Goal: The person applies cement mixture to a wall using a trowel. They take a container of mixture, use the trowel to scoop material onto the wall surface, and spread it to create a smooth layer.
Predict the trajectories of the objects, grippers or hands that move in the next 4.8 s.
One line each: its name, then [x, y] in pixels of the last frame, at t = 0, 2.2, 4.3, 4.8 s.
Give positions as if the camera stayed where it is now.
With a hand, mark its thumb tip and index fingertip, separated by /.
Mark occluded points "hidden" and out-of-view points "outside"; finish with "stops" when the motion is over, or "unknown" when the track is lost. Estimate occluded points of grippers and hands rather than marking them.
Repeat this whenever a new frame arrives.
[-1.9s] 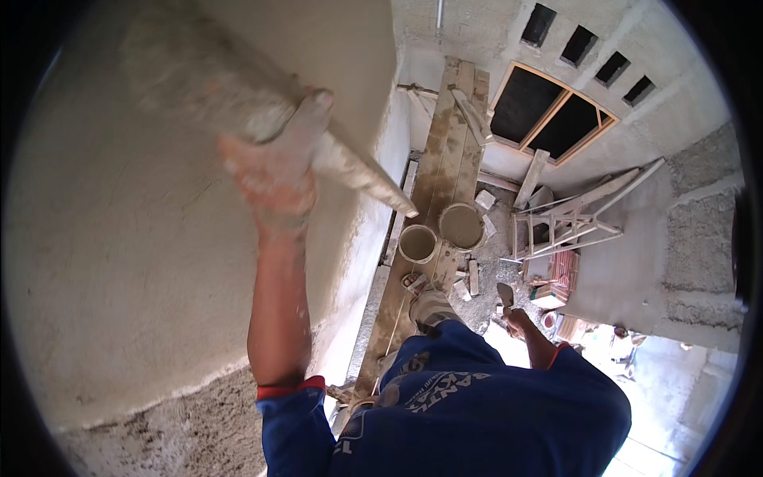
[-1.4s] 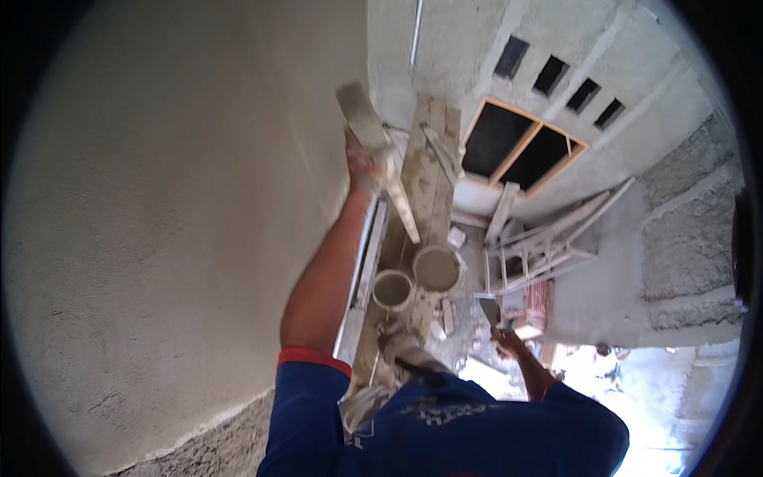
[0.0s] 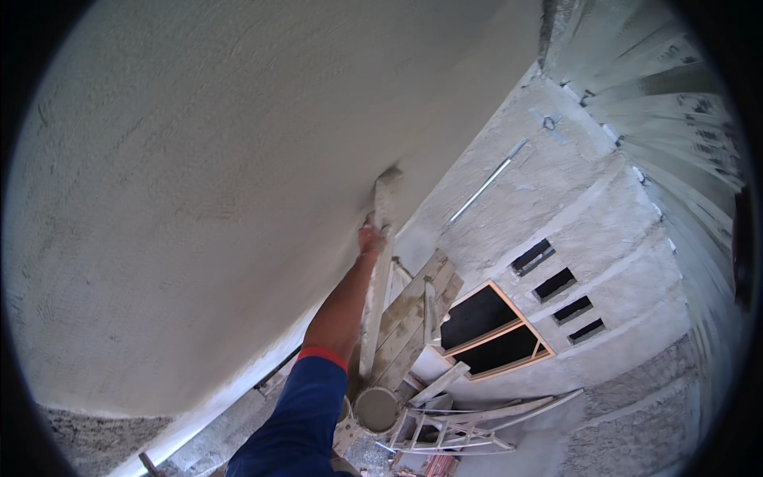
long wooden screed board: [378, 277] [363, 289] stops
right hand: [421, 451]/[416, 458] outside [372, 420]/[376, 424] [347, 425]/[356, 424]

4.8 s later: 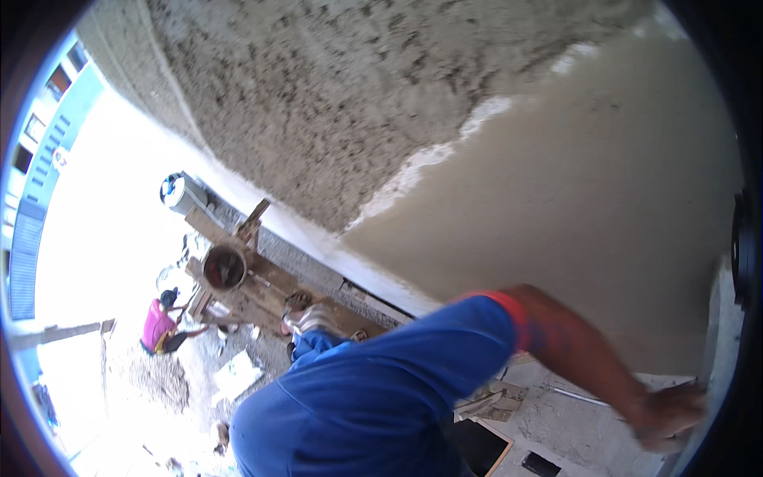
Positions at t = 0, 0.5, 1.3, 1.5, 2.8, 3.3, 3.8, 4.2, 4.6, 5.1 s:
steel trowel with wooden handle: hidden hidden [434, 401] [401, 421] [327, 444] [377, 412] [386, 383] [394, 359] [403, 325] [373, 304]
white and blue paint bucket: [398, 354] [398, 354] [398, 354] [398, 354] [391, 356] [391, 344] [364, 303] [326, 293] [272, 287] [252, 282]
left hand: [659, 443]/[669, 430] [279, 287]/[277, 282] [270, 310]/[269, 306] [271, 286]/[268, 283] [377, 355]/[379, 343] [373, 343]/[372, 334] [347, 313]/[343, 305] [326, 310]/[320, 307] [279, 310]/[278, 308] [255, 294]/[257, 290]
right hand: [437, 382]/[434, 387] [429, 367]/[430, 374] [422, 414]/[420, 421] [386, 434]/[383, 438] [320, 457]/[319, 459] [366, 429]/[366, 431] [406, 385]/[407, 386] [421, 370]/[423, 369] [415, 348]/[420, 348] [387, 327]/[390, 326]

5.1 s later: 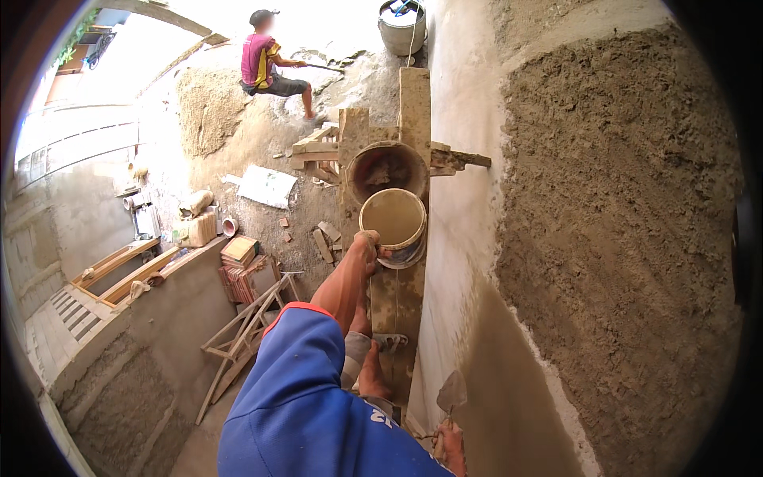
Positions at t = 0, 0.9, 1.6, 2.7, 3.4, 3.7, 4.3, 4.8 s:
steel trowel with wooden handle: [452, 395] [453, 383] [447, 384] [426, 377] [385, 182] [408, 219] [460, 340] [469, 374]
white and blue paint bucket: [393, 227] [390, 223] [437, 189] [424, 111] stops
dark mortar bucket: [387, 173] [387, 173] [387, 173] [387, 173] [388, 179] [403, 225] [450, 339] [487, 369]
left hand: [379, 235]/[385, 233] [374, 235]/[379, 234] [403, 213]/[399, 193] [402, 137]/[387, 138] [382, 210]/[376, 209] [378, 253]/[375, 247] [411, 347]/[424, 320] [429, 383]/[452, 356]
right hand: [438, 426]/[440, 424] [441, 420]/[442, 417] [433, 418]/[434, 418] [414, 406]/[415, 407] [405, 205]/[406, 202] [438, 239]/[438, 234] [473, 364]/[475, 357] [460, 409]/[462, 388]

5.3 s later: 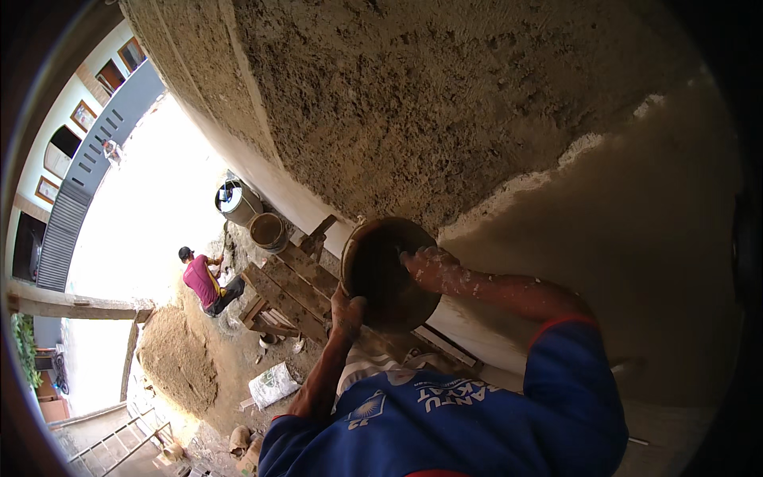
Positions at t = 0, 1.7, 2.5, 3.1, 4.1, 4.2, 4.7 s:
steel trowel with wooden handle: [393, 253] [427, 268] [437, 246] [437, 294] [435, 308] [420, 288] [426, 264]
dark mortar bucket: [391, 274] [432, 277] [427, 276] [430, 282] [425, 285] stops
left hand: [361, 298]/[359, 274] [389, 301]/[386, 276] [395, 291]/[390, 265] [403, 294]/[392, 263] [389, 303]/[383, 276] [390, 306]/[385, 280] [394, 303]/[389, 274]
right hand: [421, 274]/[408, 259] [452, 297]/[449, 278] [478, 264]/[475, 260] [469, 309]/[459, 298] [465, 313]/[458, 302] [455, 301]/[450, 289] [458, 273]/[454, 266]

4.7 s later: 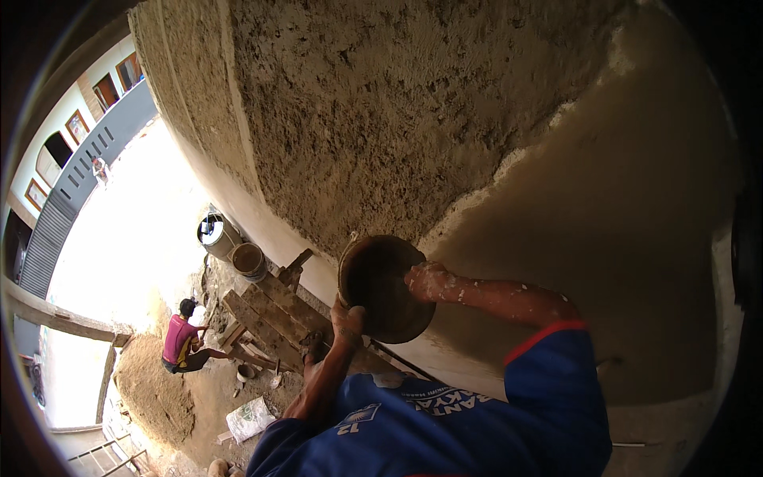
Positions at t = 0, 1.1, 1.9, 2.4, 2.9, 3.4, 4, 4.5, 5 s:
steel trowel with wooden handle: [391, 280] [396, 301] [390, 295] [419, 326] [411, 306] [418, 289] [399, 323] [403, 305] [394, 321]
dark mortar bucket: [387, 289] [385, 288] [400, 291] [413, 307] [411, 314] [410, 317] [401, 315] [387, 309] [386, 312]
left hand: [361, 311]/[357, 286] [358, 313]/[354, 292] [377, 314]/[370, 293] [391, 330]/[382, 309] [387, 341]/[378, 320] [387, 341]/[381, 314] [379, 343]/[369, 319] [366, 339]/[355, 317] [368, 340]/[352, 317]
right hand: [421, 287]/[417, 282] [432, 311]/[426, 302] [422, 313]/[417, 303] [444, 328]/[440, 320] [439, 312]/[433, 304] [444, 298]/[436, 288] [440, 331]/[432, 321] [426, 304]/[416, 290] [434, 321]/[424, 313]

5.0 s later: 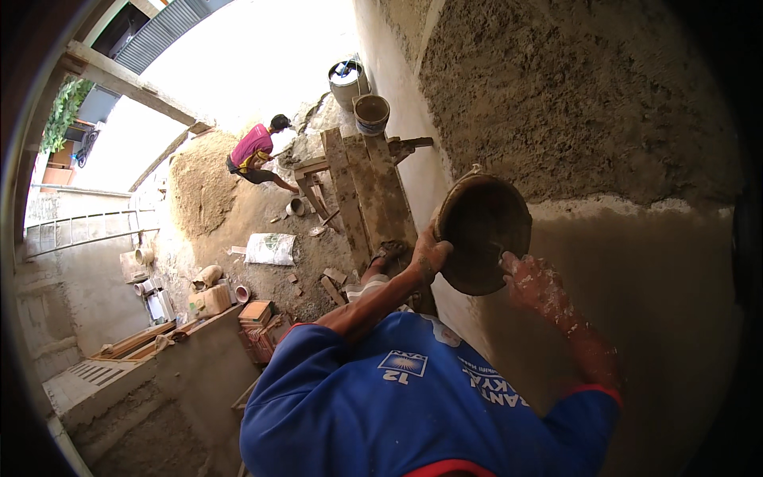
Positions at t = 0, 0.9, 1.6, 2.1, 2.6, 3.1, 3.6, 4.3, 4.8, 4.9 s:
steel trowel with wooden handle: [484, 247] [498, 220] [485, 265] [496, 254] [519, 257] [474, 267] [473, 226] [462, 227] [621, 174] [581, 188]
dark mortar bucket: [482, 234] [489, 234] [486, 259] [481, 269] [490, 277] [490, 257] [486, 229] [454, 211] [429, 229] [439, 231]
left hand: [448, 246]/[448, 215] [454, 246]/[459, 222] [454, 270]/[459, 242] [449, 282]/[454, 256] [458, 285]/[463, 252] [458, 268]/[460, 235] [448, 245]/[455, 216] [419, 235]/[419, 212] [401, 251]/[400, 226] [408, 249]/[405, 223]
right hand: [516, 276]/[514, 262] [518, 253]/[517, 233] [504, 287]/[504, 276] [511, 282]/[510, 267] [530, 277]/[532, 263] [487, 286]/[490, 272] [499, 267]/[508, 254] [507, 278]/[519, 250] [638, 233]/[645, 219] [608, 250]/[616, 231]

